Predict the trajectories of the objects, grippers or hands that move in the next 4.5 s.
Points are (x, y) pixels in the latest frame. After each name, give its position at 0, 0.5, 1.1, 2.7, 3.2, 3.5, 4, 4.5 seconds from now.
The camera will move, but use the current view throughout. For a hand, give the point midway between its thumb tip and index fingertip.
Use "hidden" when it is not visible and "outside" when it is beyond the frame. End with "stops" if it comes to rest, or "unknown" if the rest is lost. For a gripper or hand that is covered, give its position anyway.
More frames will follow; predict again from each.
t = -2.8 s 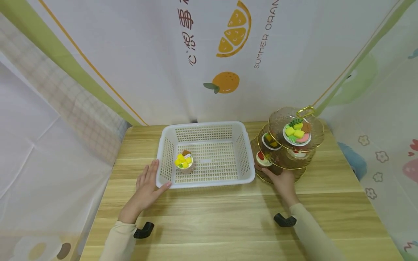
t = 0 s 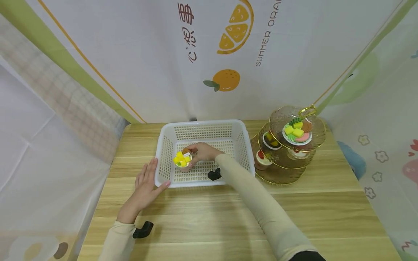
cupcake with yellow fruit topping: (183, 160) (187, 149) (212, 148) (299, 178) (299, 173) (299, 171) (297, 167) hidden
right hand: (181, 160) (185, 148) (213, 148) (303, 177) (304, 171) (303, 170) (301, 167) unknown

